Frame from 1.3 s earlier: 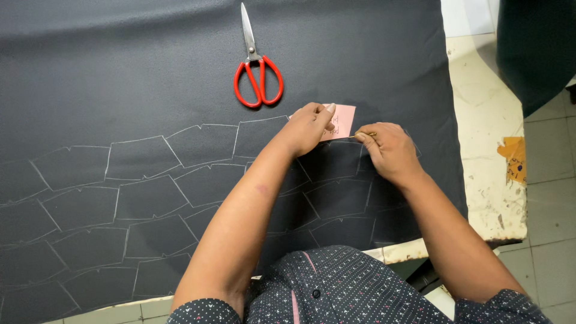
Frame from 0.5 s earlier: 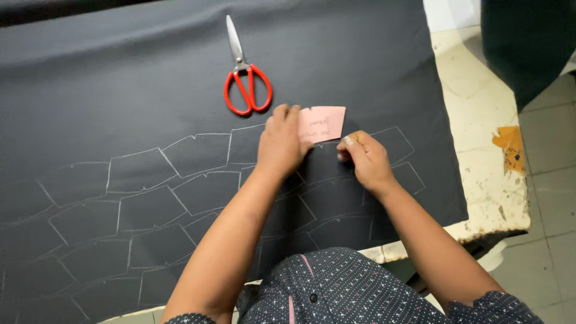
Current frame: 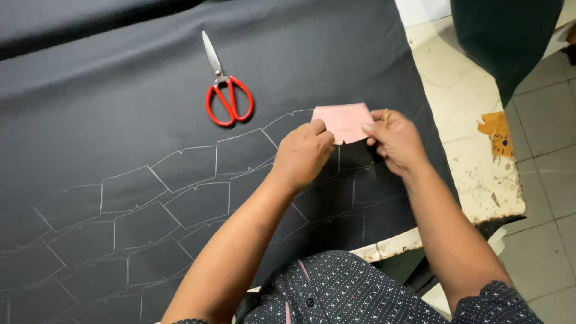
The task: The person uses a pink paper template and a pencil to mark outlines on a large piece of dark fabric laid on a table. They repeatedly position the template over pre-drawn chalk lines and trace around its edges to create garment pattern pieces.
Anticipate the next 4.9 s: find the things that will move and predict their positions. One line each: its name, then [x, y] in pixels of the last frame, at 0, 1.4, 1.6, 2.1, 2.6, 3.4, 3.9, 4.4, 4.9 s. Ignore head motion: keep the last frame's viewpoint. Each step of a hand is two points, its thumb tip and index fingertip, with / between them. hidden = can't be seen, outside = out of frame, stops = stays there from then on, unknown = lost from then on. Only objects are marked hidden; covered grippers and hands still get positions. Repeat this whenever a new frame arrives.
pink paper template: [344, 122] [357, 114] [357, 114] [357, 114] [357, 114] [339, 128] [343, 119] [360, 114] [361, 113]
thin yellow pencil: [386, 118] [400, 111] [399, 110] [400, 116] [378, 113] [339, 108] [345, 91] [389, 87] [407, 110]
left hand: [330, 150]/[326, 146] [330, 138]/[327, 131] [330, 138]/[327, 131] [330, 137]/[327, 131] [359, 154]/[358, 132] [363, 161]/[362, 144] [361, 157]/[360, 146] [359, 155]/[360, 132] [356, 152]/[361, 131]
right hand: [366, 126]/[368, 117] [377, 124]/[383, 106] [377, 125]/[384, 107] [382, 121]/[384, 106] [383, 97]/[378, 95] [328, 111]/[333, 113] [337, 93]/[340, 95] [381, 86]/[384, 85] [404, 107]/[405, 108]

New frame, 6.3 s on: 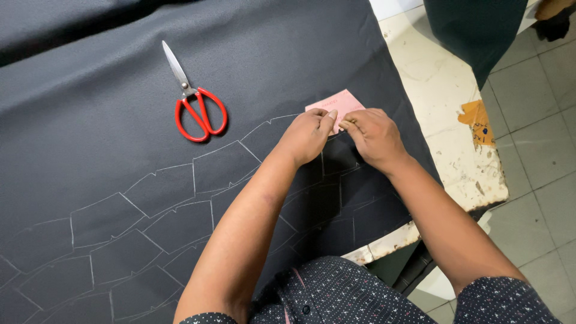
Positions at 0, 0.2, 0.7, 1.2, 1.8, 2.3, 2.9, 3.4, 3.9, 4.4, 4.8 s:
pink paper template: [337, 107] [338, 108] [339, 108] [338, 110] [345, 162] [388, 110] [338, 129] [262, 192] [262, 191] [268, 188] [271, 189]
thin yellow pencil: [349, 121] [352, 129] [330, 134] hidden hidden hidden hidden hidden [294, 202] [300, 202] [303, 199]
left hand: [334, 112]/[331, 132] [333, 110]/[329, 131] [325, 102]/[330, 125] [326, 135]/[320, 97] [325, 187]/[322, 156] [204, 241]/[187, 220] [208, 242]/[193, 219] [137, 287]/[117, 270] [142, 284]/[126, 265] [130, 293]/[116, 278] [93, 291]/[75, 280]
right hand: [344, 124]/[346, 120] [348, 132]/[350, 126] [326, 137]/[325, 134] [356, 156]/[352, 161] [366, 169]/[370, 166] [390, 128]/[392, 132] [346, 145]/[351, 141] [282, 209]/[294, 195] [279, 205]/[293, 192] [285, 203]/[299, 189] [288, 204]/[304, 189]

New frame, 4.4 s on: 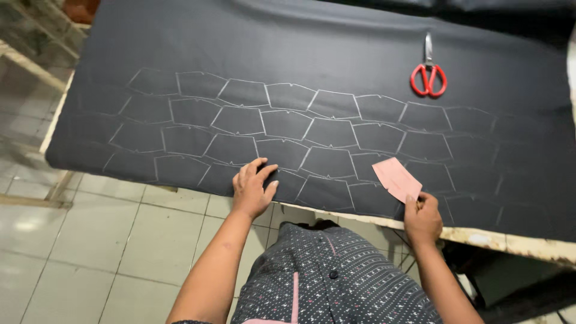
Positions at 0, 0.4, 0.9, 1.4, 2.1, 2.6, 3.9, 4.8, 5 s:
pink paper template: [397, 180] [394, 183] [401, 186] [404, 183] [387, 226] [418, 206] [460, 165] [344, 147] [321, 141]
thin yellow pencil: [419, 203] [420, 205] [432, 211] [436, 209] hidden hidden hidden hidden hidden
left hand: [276, 184]/[275, 168] [255, 166]/[247, 153] [201, 167]/[182, 153] [264, 189]/[262, 169] [333, 208]/[344, 192] [326, 208]/[337, 192] [325, 206]/[337, 191] [233, 166]/[229, 146] [236, 167]/[232, 146]
right hand: [409, 196]/[422, 195] [407, 201]/[422, 199] [419, 203]/[432, 204] [425, 194]/[439, 194] [412, 241]/[410, 237] [422, 233]/[430, 232] [452, 181]/[454, 182] [348, 171]/[351, 171] [331, 170]/[336, 167]

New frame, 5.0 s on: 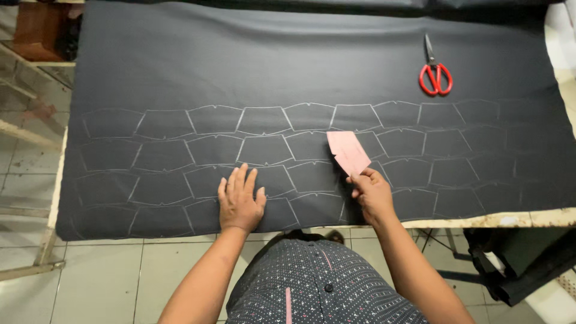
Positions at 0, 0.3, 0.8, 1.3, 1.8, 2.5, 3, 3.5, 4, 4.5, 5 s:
pink paper template: [347, 152] [317, 158] [254, 160] [193, 159] [145, 96] stops
thin yellow pencil: hidden hidden hidden [250, 162] [313, 143] [451, 207] [472, 201] [478, 215] [484, 229] [490, 243] [484, 255]
large dark fabric sheet: [320, 103] [320, 103] [320, 103] [320, 103] [320, 103] [320, 103] [314, 100] [320, 101] [322, 103] [323, 127] [330, 143]
left hand: [262, 190]/[253, 170] [262, 192]/[254, 172] [254, 196]/[248, 175] [187, 198]/[186, 189] [190, 208]/[188, 186] [226, 236]/[242, 200] [209, 216]/[214, 207] [197, 202]/[200, 194] [205, 214]/[208, 208] [223, 261]/[225, 254] [233, 263]/[236, 257]
right hand: [356, 176]/[357, 172] [328, 180]/[330, 175] [277, 180]/[276, 171] [232, 172]/[234, 165] [297, 139]/[315, 133] [430, 187]/[437, 201] [448, 179]/[471, 190] [427, 180]/[403, 199] [458, 174]/[452, 175] [463, 222]/[471, 230] [455, 235]/[462, 245]

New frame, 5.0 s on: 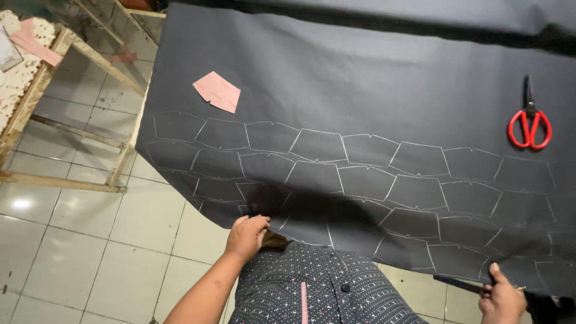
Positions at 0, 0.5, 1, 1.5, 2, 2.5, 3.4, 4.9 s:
pink paper template: [218, 92] [218, 92] [218, 92] [250, 97] [229, 102] stops
thin yellow pencil: [519, 289] [420, 212] [320, 134] [309, 106] [289, 112] [285, 112] [279, 112] [289, 101]
large dark fabric sheet: [378, 140] [388, 119] stops
left hand: [264, 229]/[267, 225] [237, 195]/[237, 188] [214, 132]/[211, 119] [217, 132]/[217, 121] [228, 135]/[220, 118] [226, 126]/[218, 111] [224, 125]/[223, 106] [226, 124]/[223, 107]
right hand: [491, 260]/[496, 272] [411, 249]/[410, 259] [302, 146]/[311, 131] [295, 115]/[299, 106] [278, 127]/[284, 99] [268, 134]/[278, 109] [265, 135]/[280, 112] [273, 108]/[279, 108]

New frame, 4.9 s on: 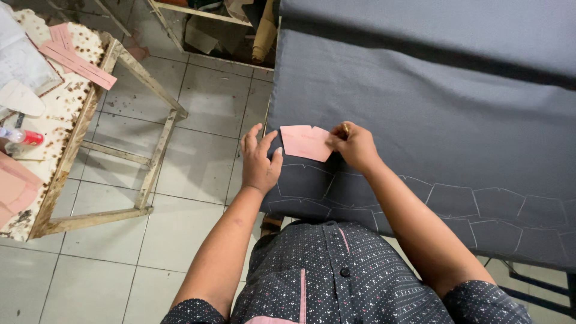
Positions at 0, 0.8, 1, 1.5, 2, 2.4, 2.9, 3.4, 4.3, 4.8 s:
thin yellow pencil: [346, 130] [337, 137] [338, 138] [336, 141] [336, 143] [336, 142] [344, 139] [335, 145] [335, 145] [314, 124]
left hand: [279, 152]/[275, 134] [283, 154]/[278, 137] [283, 156]/[278, 139] [284, 158]/[280, 140] [286, 159]/[280, 139] [290, 160]/[299, 154] [328, 190]/[323, 159] [281, 153]/[279, 132] [295, 157]/[304, 151] [330, 181]/[326, 155]
right hand: [328, 137]/[333, 135] [324, 139]/[327, 133] [325, 141]/[327, 136] [325, 143]/[328, 138] [327, 145]/[330, 139] [326, 145]/[331, 141] [330, 162]/[335, 131] [325, 167]/[331, 137] [327, 167]/[333, 137] [309, 130]/[308, 126]

